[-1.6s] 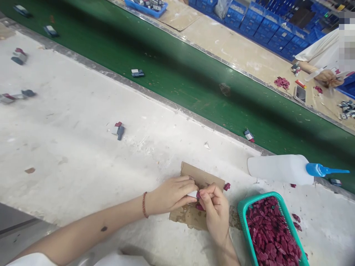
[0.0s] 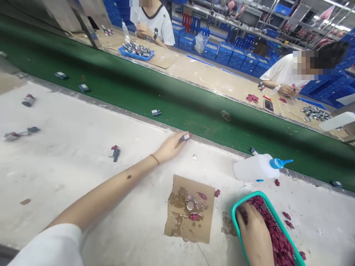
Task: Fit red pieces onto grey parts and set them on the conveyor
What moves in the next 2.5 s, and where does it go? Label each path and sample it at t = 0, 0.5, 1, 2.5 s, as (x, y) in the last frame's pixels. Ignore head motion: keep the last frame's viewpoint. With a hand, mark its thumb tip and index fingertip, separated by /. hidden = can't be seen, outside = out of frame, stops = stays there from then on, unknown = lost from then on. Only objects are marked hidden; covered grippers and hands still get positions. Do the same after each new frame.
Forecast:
grey part with white label: (185, 137) (192, 125) stops
grey part with white label: (157, 112) (167, 116) (179, 145) (181, 191)
small red plastic piece: (193, 155) (194, 122) stops
left hand: (185, 142)/(189, 135) (171, 117)/(169, 110) (181, 141)/(180, 139) (185, 202)/(190, 196)
right hand: (239, 211)/(236, 211) (241, 209)/(240, 210) (191, 202)/(192, 213) (197, 198)/(197, 201)

